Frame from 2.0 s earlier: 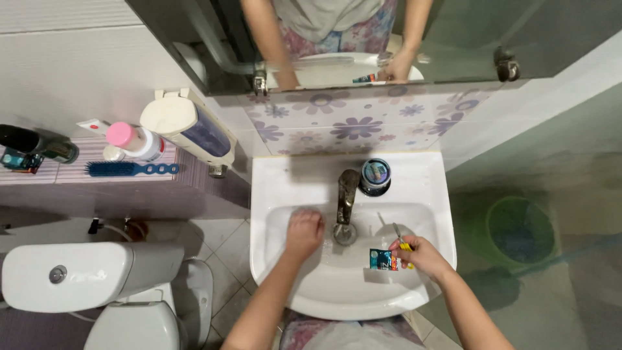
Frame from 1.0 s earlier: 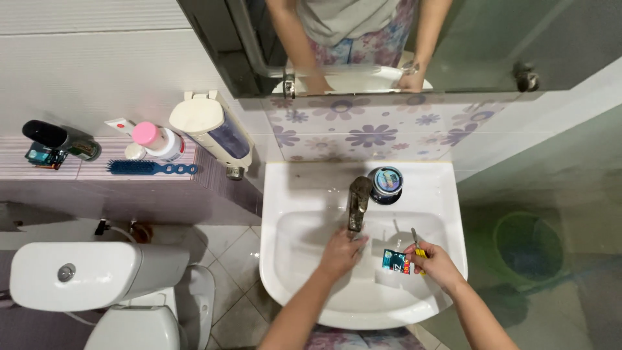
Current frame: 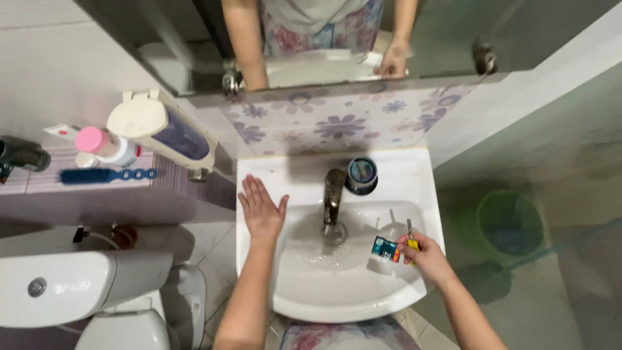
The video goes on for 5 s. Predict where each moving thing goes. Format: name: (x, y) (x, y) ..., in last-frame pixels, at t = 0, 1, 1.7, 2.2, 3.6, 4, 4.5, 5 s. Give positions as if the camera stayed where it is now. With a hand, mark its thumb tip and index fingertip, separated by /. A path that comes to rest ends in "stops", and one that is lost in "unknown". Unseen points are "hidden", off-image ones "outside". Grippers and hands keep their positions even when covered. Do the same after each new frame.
yellow-handled scissors: (412, 242) (394, 177) stops
teal sachet: (386, 249) (389, 187) (380, 185) stops
small blue jar with silver lid: (362, 172) (362, 172) (378, 208) (321, 237) (324, 235) (278, 231) (270, 231) (267, 228)
round black tin: (362, 186) (362, 186) (362, 186) (362, 186) (353, 184) (325, 242) (331, 232) (305, 235)
left hand: (289, 195)/(258, 177) (336, 235)/(336, 228) (328, 215)/(336, 212) (326, 240)/(308, 219) (322, 229)/(315, 222) (268, 221)/(271, 219) (256, 222)/(266, 220) (254, 221)/(262, 216)
right hand: (401, 247)/(398, 243) (400, 192)/(401, 176) (366, 214)/(385, 193) (332, 221)/(322, 223) (346, 202)/(350, 165) (314, 255)/(328, 226) (330, 218)/(320, 223) (309, 242)/(301, 230)

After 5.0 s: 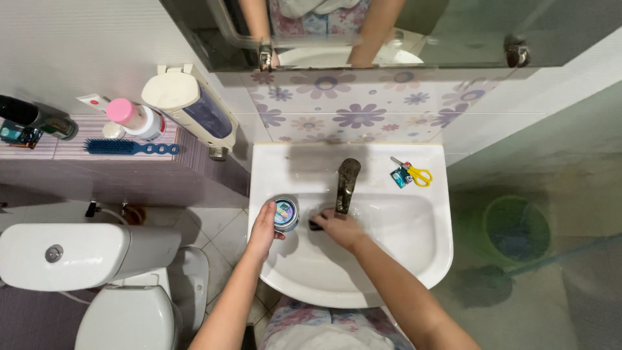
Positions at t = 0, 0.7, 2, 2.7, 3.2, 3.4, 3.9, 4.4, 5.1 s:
small blue jar with silver lid: (283, 212) (285, 216) (284, 212) (289, 214) (290, 211) (281, 201) (249, 191) (284, 166) (285, 163)
round black tin: (319, 222) (331, 220) (328, 218) (328, 217) (325, 226) (306, 234) (285, 167) (281, 173) (281, 173)
left hand: (272, 204)/(278, 200) (274, 206)/(281, 204) (271, 204)/(279, 202) (277, 204)/(283, 203) (279, 202)/(285, 198) (279, 200)/(270, 183) (238, 187)/(242, 179) (281, 161)/(273, 162) (280, 151)/(260, 148)
right hand: (324, 229)/(316, 216) (337, 232)/(328, 215) (332, 214)/(329, 210) (329, 216)/(331, 198) (327, 228)/(326, 206) (308, 235)/(305, 219) (296, 161)/(304, 153) (305, 155)/(310, 144) (248, 233)/(242, 209)

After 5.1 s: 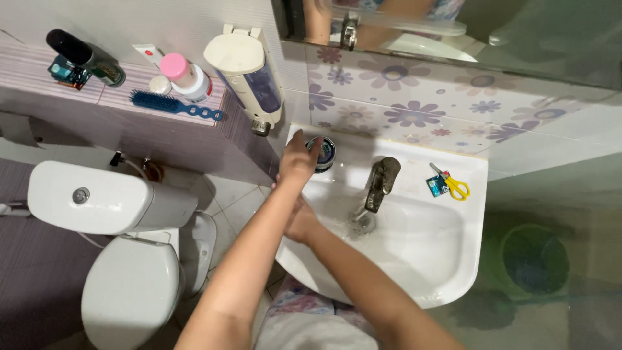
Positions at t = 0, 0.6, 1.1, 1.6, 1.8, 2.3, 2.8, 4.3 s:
yellow-handled scissors: (451, 182) (451, 182) (451, 182) (451, 182) (451, 182) (451, 182) (451, 182) (342, 218)
teal sachet: (437, 185) (437, 185) (437, 185) (437, 185) (437, 185) (437, 185) (437, 185) (340, 223)
left hand: (320, 138)/(299, 131) (310, 201)/(304, 181) (364, 201)/(371, 203) (323, 222)/(324, 226) (312, 212)/(317, 212) (318, 218)/(322, 215) (347, 229)/(345, 232) (335, 202)/(341, 206)
right hand: (271, 214)/(269, 189) (352, 310)/(340, 277) (402, 215)/(395, 214) (361, 191)/(343, 191) (369, 199)/(353, 197) (363, 206)/(356, 201) (410, 211)/(406, 195) (360, 207)/(350, 207)

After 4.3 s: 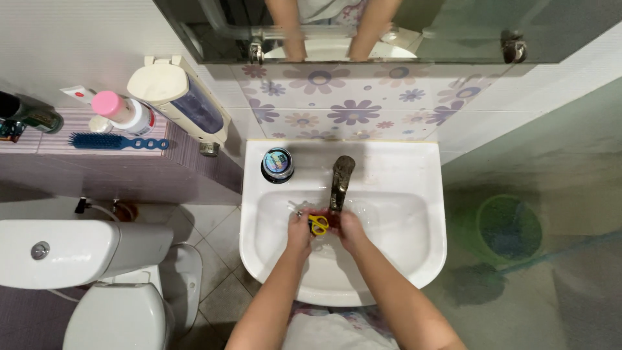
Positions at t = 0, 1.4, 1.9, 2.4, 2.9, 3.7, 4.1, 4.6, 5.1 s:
yellow-handled scissors: (313, 221) (310, 214) (331, 222) (341, 226) (302, 223) (287, 229) (316, 221) (377, 221) (362, 213)
teal sachet: (312, 227) (305, 210) (316, 210) (327, 210) (287, 212) (268, 220) (293, 212) (338, 220) (336, 217)
left hand: (309, 207)/(316, 210) (315, 208)/(320, 208) (336, 204)/(341, 208) (341, 214)/(344, 211) (300, 204)/(294, 205) (281, 211)/(287, 212) (308, 205)/(309, 208) (343, 204)/(345, 207) (339, 212)/(338, 208)
right hand: (335, 207)/(326, 209) (358, 169)/(389, 153) (355, 174)/(365, 146) (373, 177)/(403, 156) (317, 201)/(310, 206) (314, 204)/(300, 194) (339, 206)/(329, 210) (377, 230)/(374, 228) (357, 217)/(352, 210)

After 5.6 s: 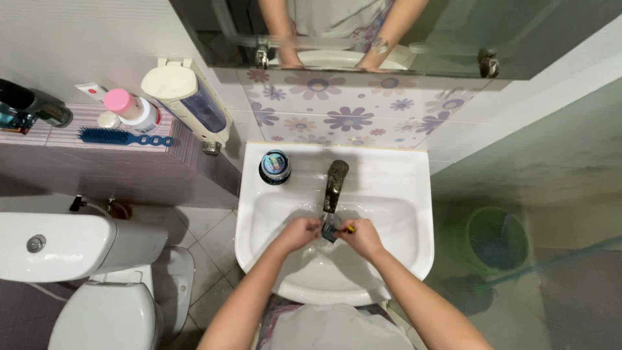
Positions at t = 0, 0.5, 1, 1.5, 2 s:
yellow-handled scissors: (349, 228) (336, 198) (357, 185) stops
teal sachet: (329, 230) (313, 205) (309, 187) (321, 183) (329, 171)
left hand: (320, 231)/(321, 226) (325, 211)/(321, 194) (319, 184)/(321, 183) (324, 174)/(327, 176) (335, 162)/(339, 163)
right hand: (337, 235)/(339, 232) (325, 200)/(321, 194) (358, 193)/(359, 189) (368, 196)/(352, 177) (363, 196)/(352, 180)

